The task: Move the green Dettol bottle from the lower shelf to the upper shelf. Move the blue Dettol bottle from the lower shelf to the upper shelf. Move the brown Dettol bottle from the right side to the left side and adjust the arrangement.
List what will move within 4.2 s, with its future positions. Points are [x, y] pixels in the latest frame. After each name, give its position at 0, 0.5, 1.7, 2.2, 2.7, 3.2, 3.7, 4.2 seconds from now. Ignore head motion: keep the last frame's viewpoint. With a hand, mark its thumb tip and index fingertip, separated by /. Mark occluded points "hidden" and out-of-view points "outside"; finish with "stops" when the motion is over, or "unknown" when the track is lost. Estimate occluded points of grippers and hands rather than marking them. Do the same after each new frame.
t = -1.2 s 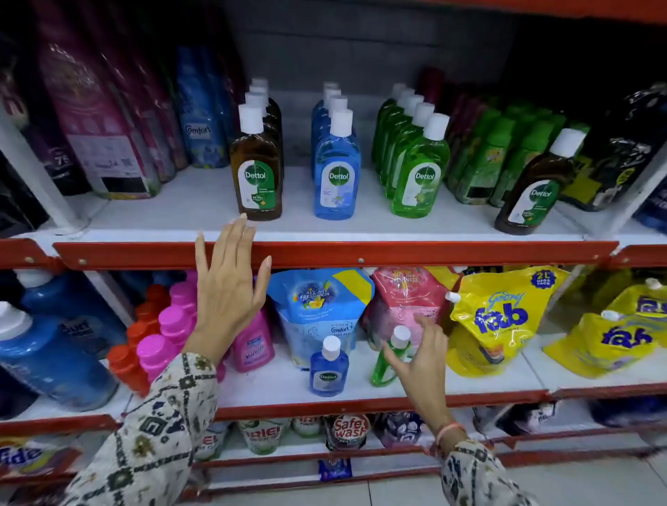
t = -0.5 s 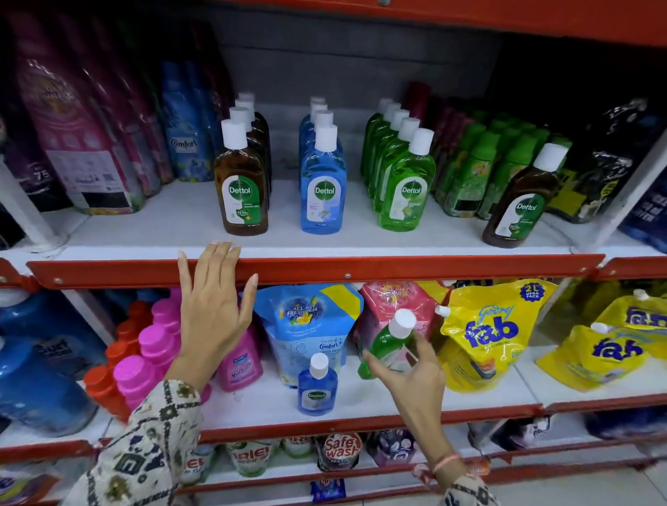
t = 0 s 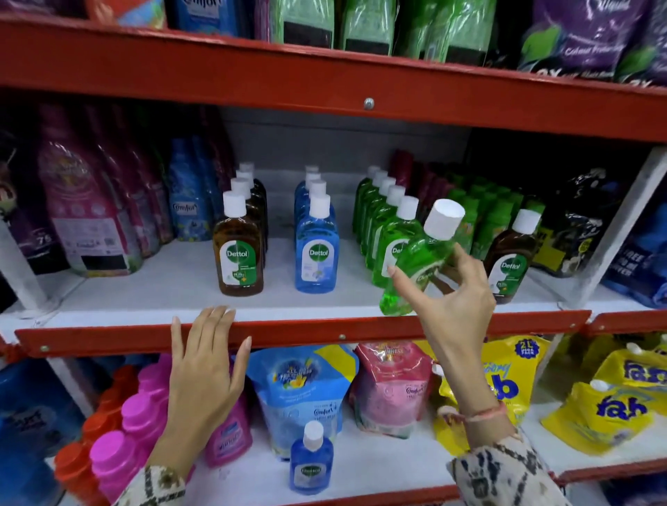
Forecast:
blue Dettol bottle: [311, 461] [311, 461] [311, 456] [325, 364] [320, 264] [320, 269] stops
right hand: [394, 267]/[446, 239] [391, 266]/[420, 267] [284, 456]/[327, 443] [292, 371]/[336, 341] [295, 252]/[337, 238] [293, 255]/[339, 244] [452, 262]/[472, 257] [480, 265]/[527, 274]

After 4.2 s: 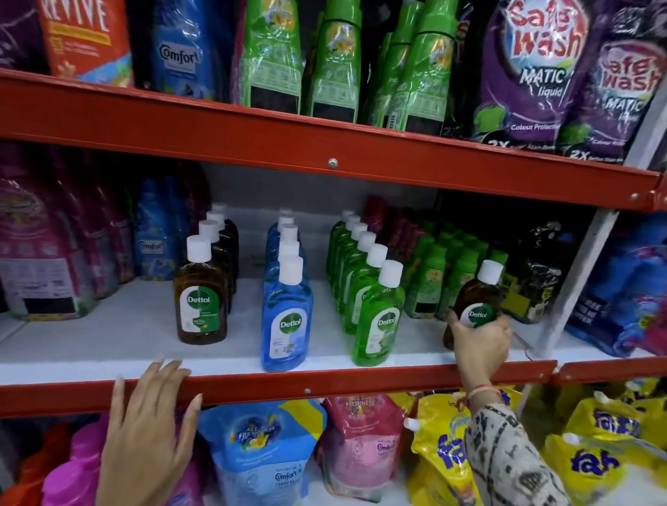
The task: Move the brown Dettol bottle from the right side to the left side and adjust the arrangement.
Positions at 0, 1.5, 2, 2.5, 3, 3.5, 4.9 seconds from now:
brown Dettol bottle: [475, 308] [194, 316] [188, 315] stops
left hand: [200, 395]/[186, 379] [159, 403]/[149, 361] [140, 351]/[151, 313] [136, 345]/[155, 309] [237, 358]/[247, 325] [251, 324]/[264, 311] [377, 320]/[369, 315]
right hand: [450, 312]/[495, 321] [144, 327]/[215, 312] [184, 329]/[213, 321] [177, 335]/[210, 320] [319, 335]/[321, 318] [302, 333]/[307, 312] [404, 339]/[396, 321]

